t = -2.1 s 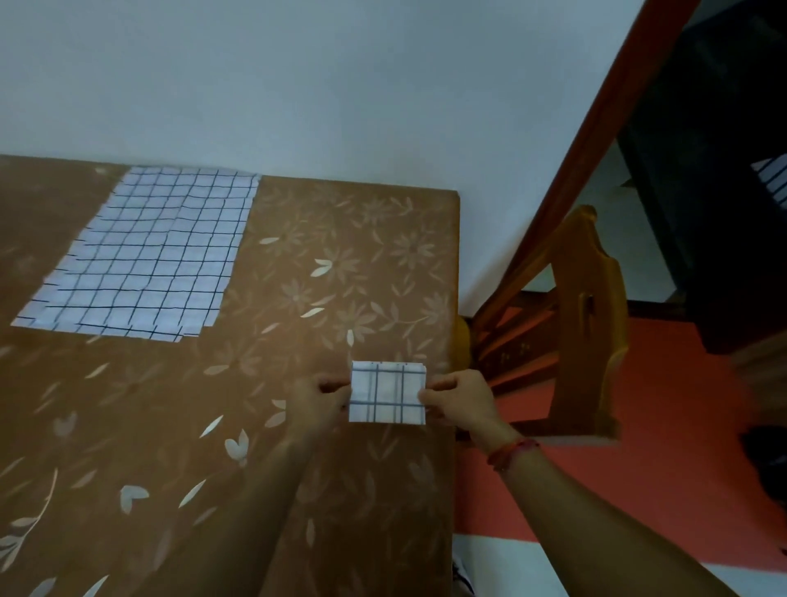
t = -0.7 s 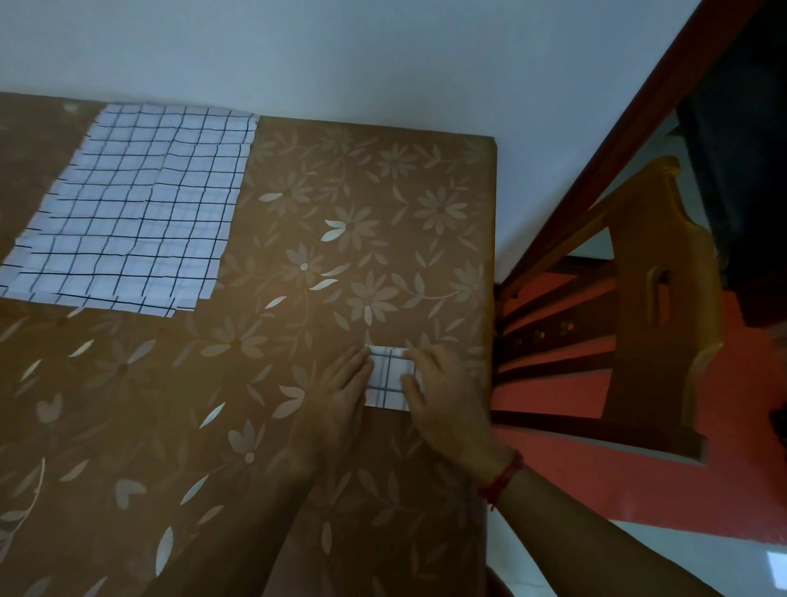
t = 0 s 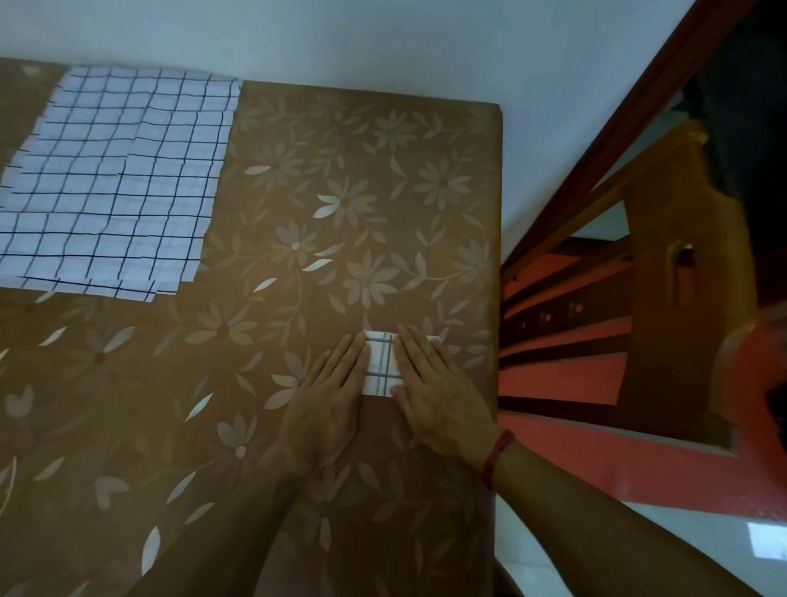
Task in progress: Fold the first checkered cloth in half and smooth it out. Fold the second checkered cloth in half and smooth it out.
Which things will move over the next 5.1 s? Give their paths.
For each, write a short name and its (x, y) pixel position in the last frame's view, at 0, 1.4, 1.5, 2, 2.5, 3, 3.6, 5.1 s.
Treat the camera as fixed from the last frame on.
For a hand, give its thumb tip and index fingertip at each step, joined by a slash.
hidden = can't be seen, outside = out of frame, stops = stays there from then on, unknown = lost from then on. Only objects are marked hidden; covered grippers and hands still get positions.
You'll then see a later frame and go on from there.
left hand: (362, 385)/(361, 347) (340, 361)/(355, 353) (341, 360)/(357, 349) (342, 360)/(357, 349) (342, 361)/(352, 350) (308, 392)/(288, 353) (117, 536)/(48, 466) unknown
right hand: (399, 380)/(404, 338) (449, 350)/(427, 354) (447, 353)/(427, 352) (445, 352)/(424, 353) (449, 354)/(430, 362) (384, 366)/(394, 325) (263, 435)/(223, 352) unknown

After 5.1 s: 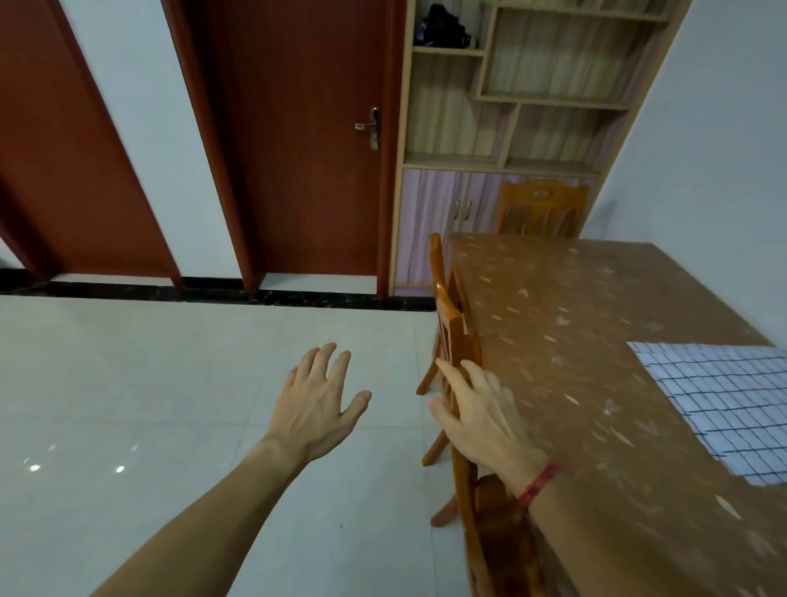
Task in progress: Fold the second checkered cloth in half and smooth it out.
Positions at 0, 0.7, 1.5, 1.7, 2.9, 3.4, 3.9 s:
white cloth with black grid pattern: (732, 400) (732, 400) (732, 400) (732, 400) (732, 400) (752, 406) (742, 404)
left hand: (367, 388)/(343, 358) (377, 306)/(366, 282) (539, 267)/(541, 255) (563, 281)/(564, 279) (641, 345)/(656, 341) (655, 378)/(673, 372) (644, 363)/(659, 367)
right hand: (435, 391)/(441, 355) (423, 308)/(434, 281) (573, 301)/(595, 288) (596, 308)/(624, 307) (664, 375)/(694, 389) (679, 410)/(717, 423) (673, 407)/(700, 421)

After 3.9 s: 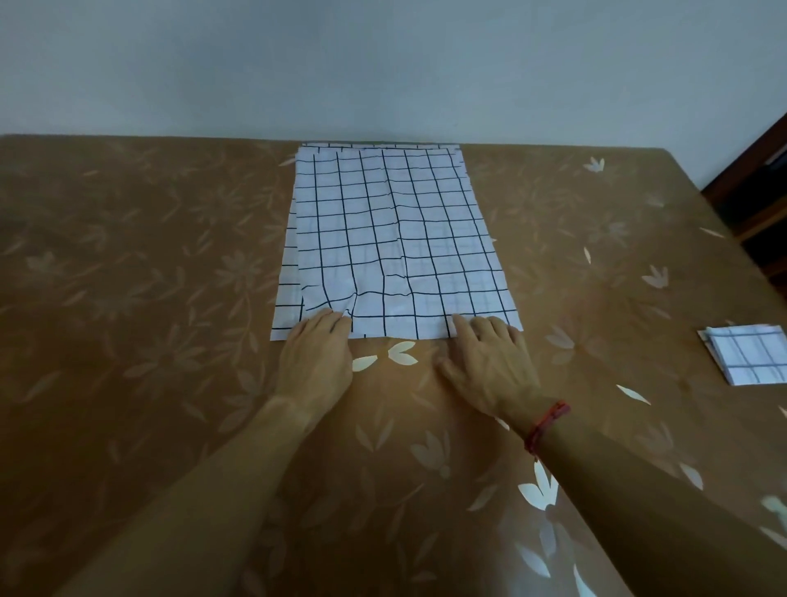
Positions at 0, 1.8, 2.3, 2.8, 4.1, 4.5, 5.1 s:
white cloth with black grid pattern: (397, 238) (373, 465) (369, 476) (367, 456) (361, 440) (364, 428) (364, 427)
right hand: (441, 351)/(455, 320) outside/(576, 569) (501, 505)/(515, 503) (476, 443)/(490, 437) (390, 568)/(425, 473) (387, 537)/(419, 451) (381, 574)/(411, 481)

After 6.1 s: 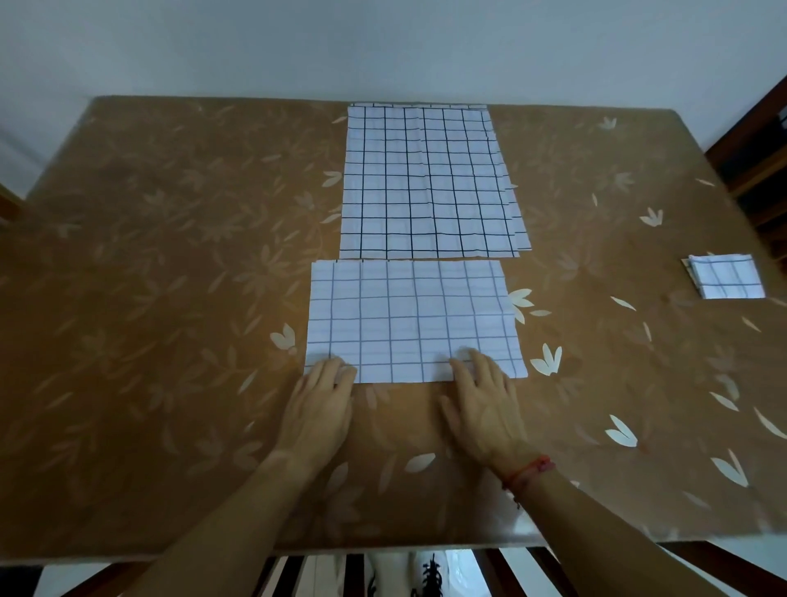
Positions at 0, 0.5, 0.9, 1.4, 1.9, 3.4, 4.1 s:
white cloth with black grid pattern: (413, 319) (414, 318) (410, 338) stops
left hand: (345, 397)/(353, 376) (323, 386)/(334, 382) (334, 411)/(342, 396) (384, 429)/(384, 390) (347, 437)/(325, 388) (444, 378)/(429, 335) (462, 396)/(438, 344)
right hand: (445, 396)/(450, 363) (495, 374)/(497, 374) (492, 395)/(494, 385) (388, 435)/(405, 392) (453, 430)/(487, 384) (525, 363)/(532, 361) (492, 389)/(496, 399)

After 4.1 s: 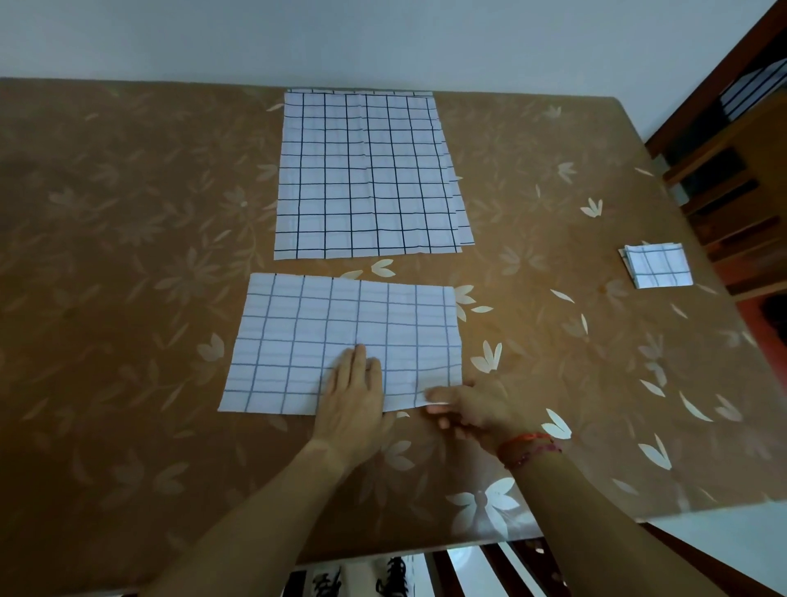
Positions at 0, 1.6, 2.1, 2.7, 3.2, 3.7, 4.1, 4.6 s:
white cloth with black grid pattern: (348, 345) (347, 413) (345, 398) (342, 380) (341, 366) stops
left hand: (399, 401)/(375, 349) (291, 456)/(310, 439) unknown
right hand: (427, 393)/(432, 402) (443, 427)/(421, 408) unknown

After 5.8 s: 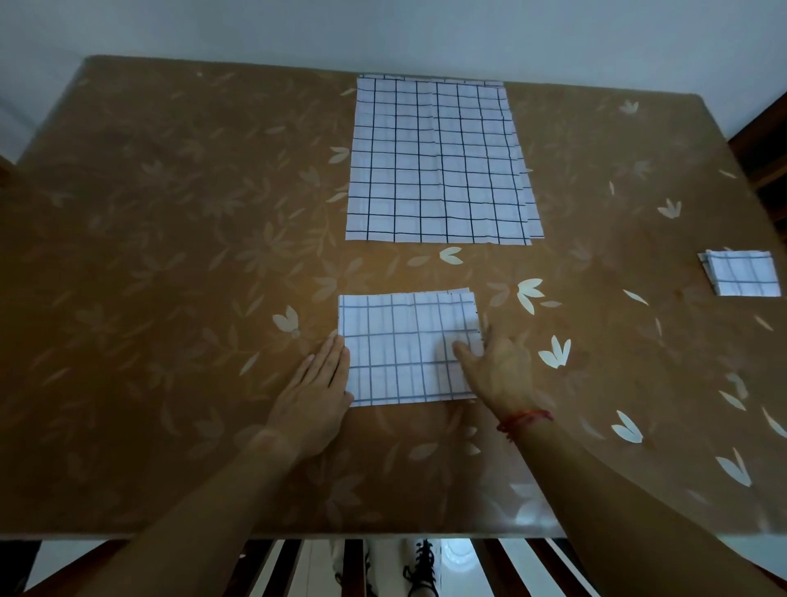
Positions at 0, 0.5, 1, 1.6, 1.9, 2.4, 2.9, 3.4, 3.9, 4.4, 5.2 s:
white cloth with black grid pattern: (411, 347) (411, 348) (414, 347) (448, 323) (441, 341) (428, 367) (415, 393) (415, 366) stops
left hand: (353, 383)/(344, 341) (348, 385)/(340, 350) (349, 385)/(344, 343) (408, 393)/(407, 338) (406, 389)/(403, 343) unknown
right hand: (450, 339)/(479, 334) (454, 358)/(470, 357) (463, 329)/(466, 328) (483, 356)/(486, 357) (452, 388)/(445, 388) unknown

